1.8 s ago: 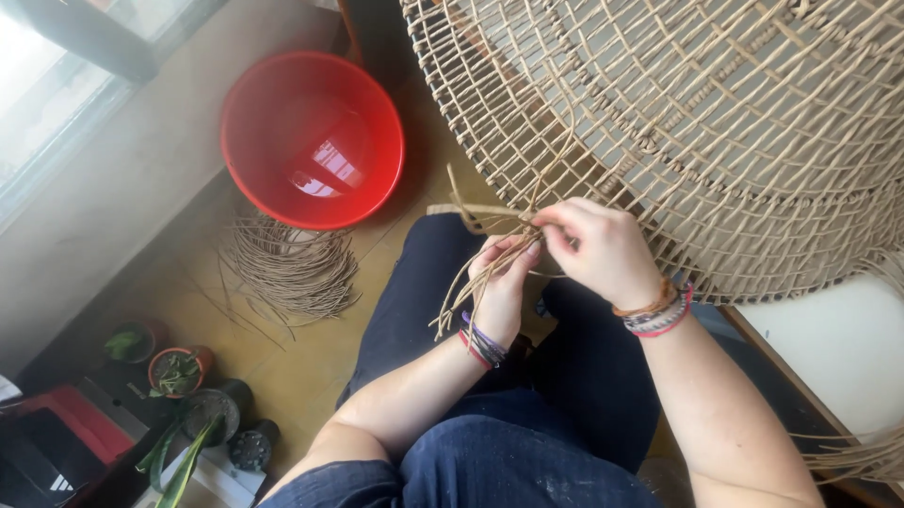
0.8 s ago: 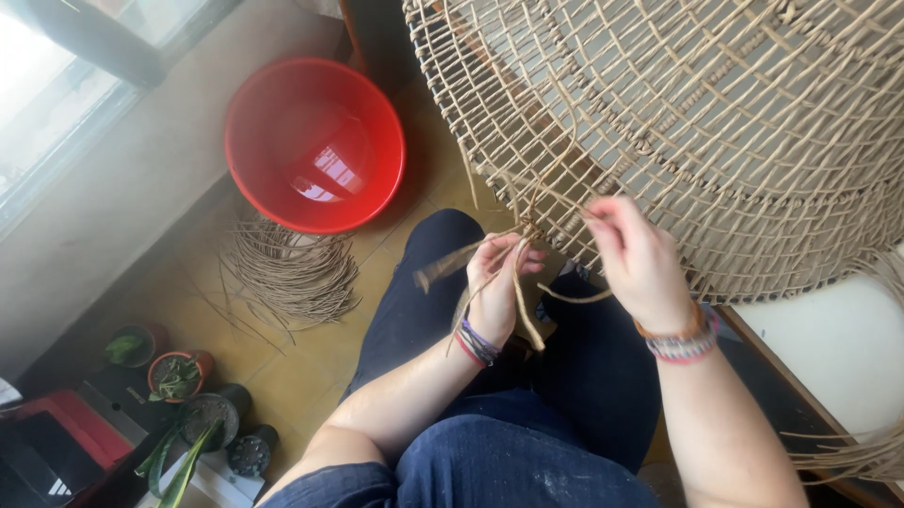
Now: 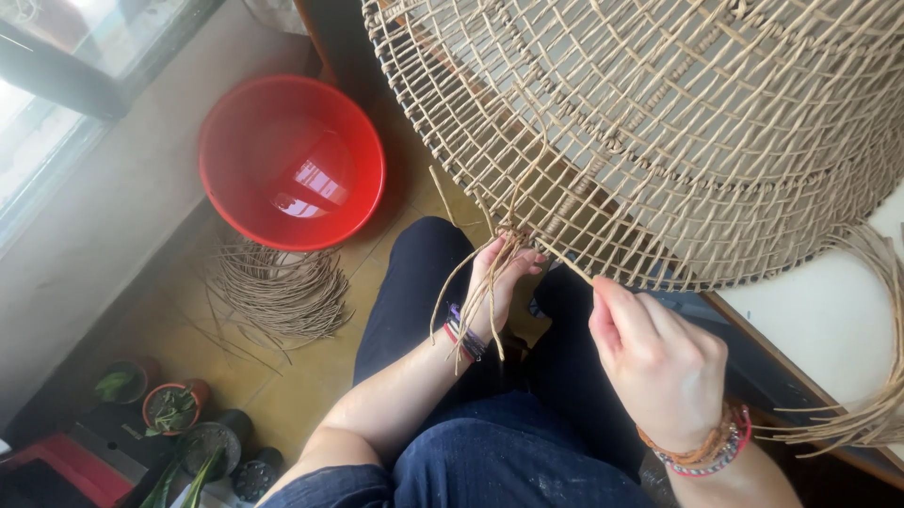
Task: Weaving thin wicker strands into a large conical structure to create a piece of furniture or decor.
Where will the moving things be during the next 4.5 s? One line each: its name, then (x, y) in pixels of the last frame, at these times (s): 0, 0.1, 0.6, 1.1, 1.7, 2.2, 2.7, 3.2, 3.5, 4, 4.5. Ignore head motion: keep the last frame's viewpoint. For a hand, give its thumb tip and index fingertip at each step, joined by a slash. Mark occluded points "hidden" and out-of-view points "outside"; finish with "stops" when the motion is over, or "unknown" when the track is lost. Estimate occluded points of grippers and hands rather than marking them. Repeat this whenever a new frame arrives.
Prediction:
thin wicker strand: (559, 257) (560, 252) (521, 252) (519, 261) (515, 256) (502, 269) (492, 267) (508, 262) (499, 265) (495, 257) hidden
left hand: (530, 255)/(532, 239) (531, 255)/(532, 241) (524, 249)/(533, 265) (525, 309)/(517, 317) (512, 244)/(525, 210) (500, 253)/(514, 281) (458, 149)/(469, 203) (490, 169)/(507, 214) (499, 311)/(515, 312) (464, 284)/(457, 323) (609, 372)/(597, 274)
right hand: (617, 295)/(606, 279) (617, 295)/(606, 274) (546, 275)/(557, 244) (532, 310)/(508, 276) (514, 278)/(501, 285) (516, 268)/(502, 270) (501, 292)/(502, 296) (515, 293)/(513, 295) (505, 351)/(503, 322) (537, 241)/(530, 192) (583, 295)/(602, 241)

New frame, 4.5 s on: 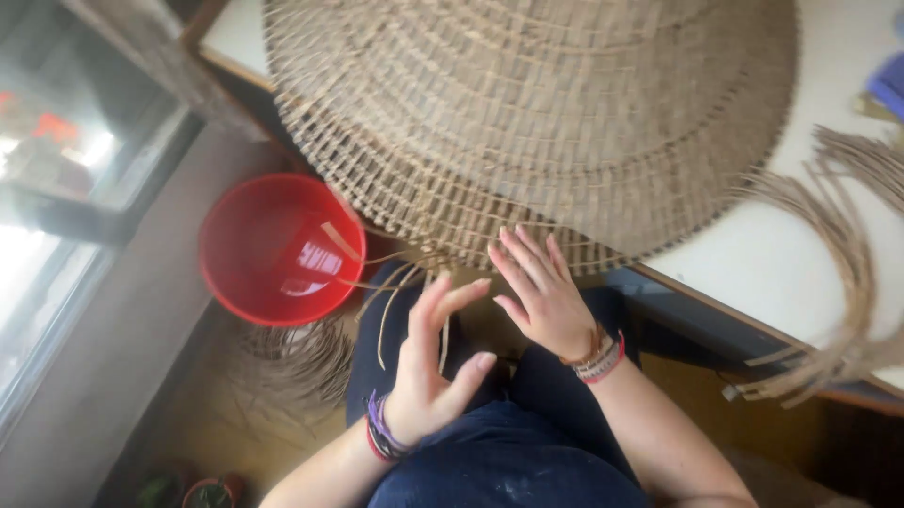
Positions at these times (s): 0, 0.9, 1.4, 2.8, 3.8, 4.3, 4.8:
thin wicker strand: hidden (895, 307) (664, 344) (516, 324) (465, 268) (469, 286) (455, 289)
left hand: (491, 358)/(447, 277) (699, 359)/(723, 344) (618, 356)/(612, 370) (493, 291)/(515, 311) (482, 281)/(447, 253) (471, 314)/(486, 324) (459, 339)/(453, 349)
right hand: (499, 299)/(492, 247) (886, 299)/(895, 301) (729, 294)/(717, 286) (532, 357)/(525, 360) (479, 272)/(463, 260) (465, 306)/(460, 323) (471, 311)/(444, 306)

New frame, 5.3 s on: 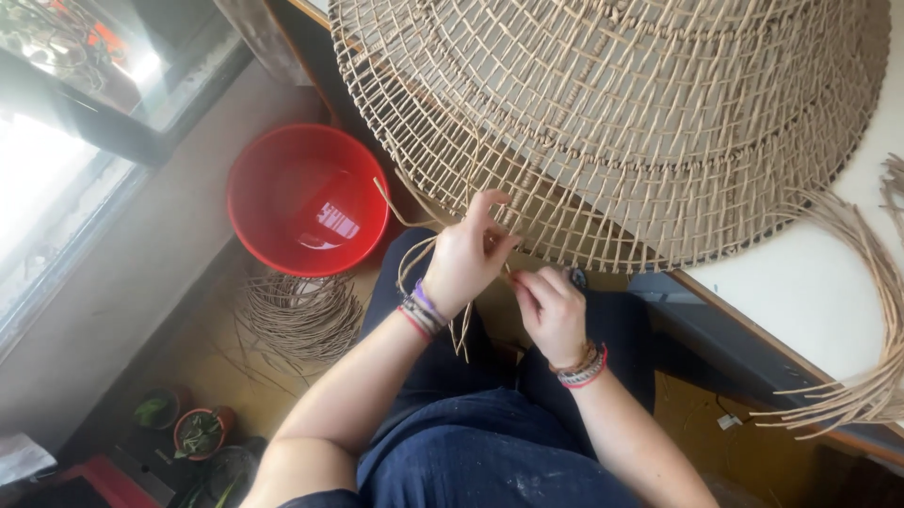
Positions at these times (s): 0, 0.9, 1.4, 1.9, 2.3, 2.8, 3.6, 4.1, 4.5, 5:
thin wicker strand: (506, 265) (489, 263) (490, 271) (476, 260) (467, 263) (450, 255) hidden hidden hidden hidden
thin wicker strand: hidden hidden hidden hidden hidden hidden hidden (899, 364) (860, 386) (621, 361)
left hand: (514, 242)/(505, 201) (420, 149)/(445, 197) (458, 290)/(489, 297) (464, 277)/(467, 302) (444, 285)/(432, 329) (412, 281)/(420, 310) (760, 390)/(777, 380) (773, 390)/(789, 382) (765, 423)/(848, 426) (584, 290)/(607, 307)
right hand: (512, 282)/(509, 274) (496, 288)/(507, 305) (498, 343)/(483, 310) (487, 341)/(478, 338) (512, 249)/(489, 201) (497, 236)/(488, 183) (901, 388)/outside (901, 370)/(900, 377) (876, 371)/(866, 361) (723, 300)/(680, 287)

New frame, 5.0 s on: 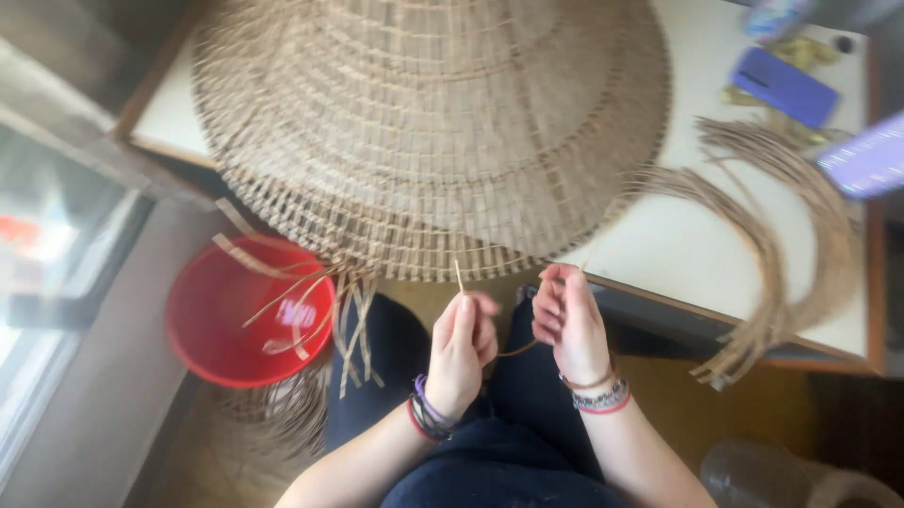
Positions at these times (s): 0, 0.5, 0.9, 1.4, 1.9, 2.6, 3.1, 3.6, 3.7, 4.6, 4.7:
thin wicker strand: (517, 351) (457, 327) (438, 321) (460, 322) (464, 287) (425, 268) (427, 294) (410, 295) (412, 298) (385, 305) (386, 305)
left hand: (468, 301)/(491, 309) (435, 307)/(462, 297) (422, 303)/(436, 307) (433, 299)/(452, 278) (417, 298)/(433, 285) (435, 305)/(407, 278) (432, 299)/(451, 305) (414, 329)/(406, 335) (409, 305)/(406, 310) (364, 281)/(392, 277) (346, 258)/(376, 272)
right hand: (575, 272)/(546, 274) (478, 341)/(473, 350) (474, 361)/(463, 350) (491, 347)/(486, 345) (491, 295)/(468, 278) (438, 271)/(421, 258) (430, 291)/(426, 253) (435, 342)/(422, 318) (431, 318)/(429, 307) (403, 317)/(401, 310) (405, 314)/(409, 316)

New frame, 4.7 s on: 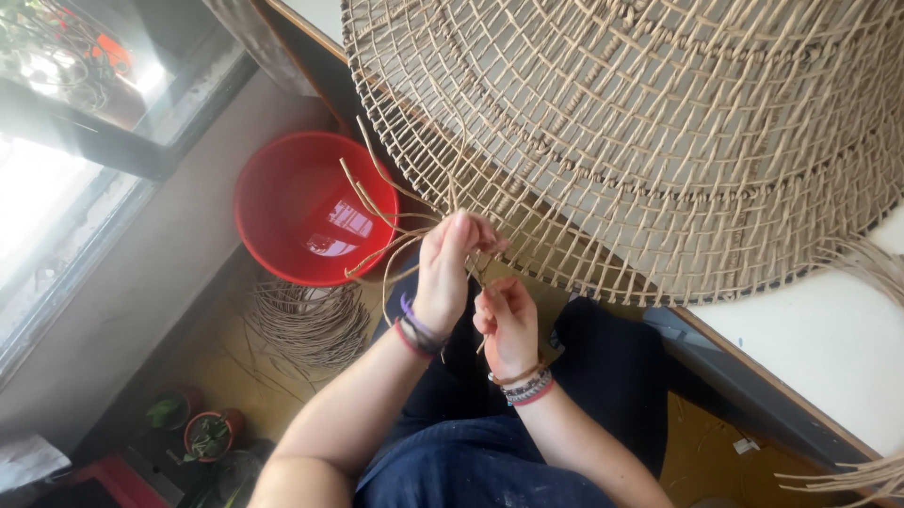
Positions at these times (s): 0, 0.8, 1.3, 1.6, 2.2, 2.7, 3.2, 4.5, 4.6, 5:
thin wicker strand: (479, 275) (487, 268) (486, 270) (466, 275) (456, 269) (441, 241) hidden hidden hidden hidden
left hand: (461, 214)/(489, 241) (439, 153)/(455, 196) (450, 156)/(475, 194) (452, 311)/(470, 310) (447, 281)/(445, 311) (404, 222)/(413, 263) (417, 295)/(402, 259) (683, 399)/(709, 388) (720, 412)/(751, 403) (800, 457)/(837, 452)
right hand: (488, 286)/(492, 290) (493, 299)/(504, 314) (494, 297)/(500, 305) (474, 341)/(472, 325) (506, 265)/(504, 211) (493, 273)/(503, 211) (575, 297)/(597, 275) (718, 337)/(747, 322) (832, 379)/(852, 370) outside

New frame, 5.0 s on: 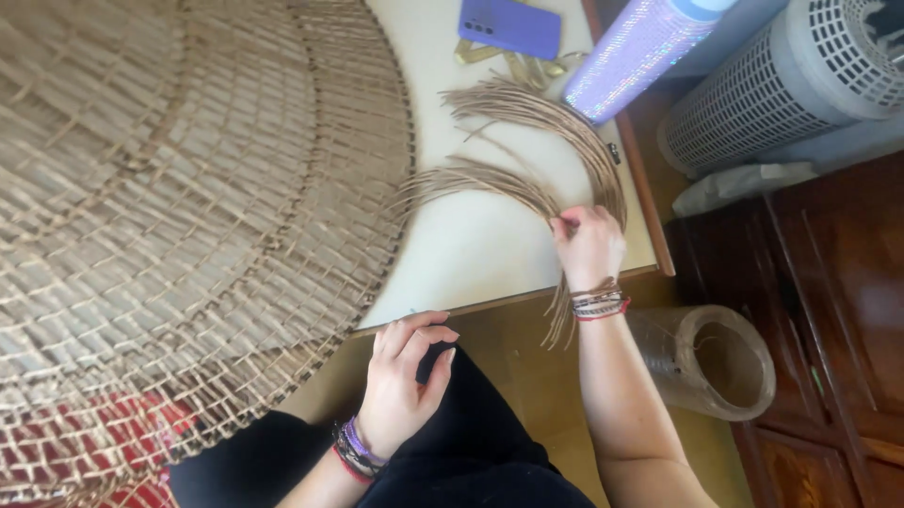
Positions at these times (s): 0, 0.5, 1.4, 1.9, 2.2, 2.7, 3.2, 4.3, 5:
thin wicker strand: (559, 220) (505, 192) (317, 498) (251, 468) (255, 477) (287, 423) (207, 417) (210, 448) (186, 448)
left hand: (449, 358)/(452, 337) (487, 361)/(497, 327) (227, 452)/(251, 424) (179, 469)/(214, 456) (173, 468)/(199, 468) (223, 451)/(232, 421) (205, 418)/(214, 408) (235, 485)/(236, 499) (197, 425)/(139, 406)
right hand: (558, 222)/(565, 224) (519, 267)/(521, 257) (298, 387)/(305, 418) (272, 462)/(276, 471) (294, 466)/(294, 468) (331, 413)/(315, 413) (198, 448)/(178, 453) (260, 460)/(223, 466) (204, 454)/(195, 452)

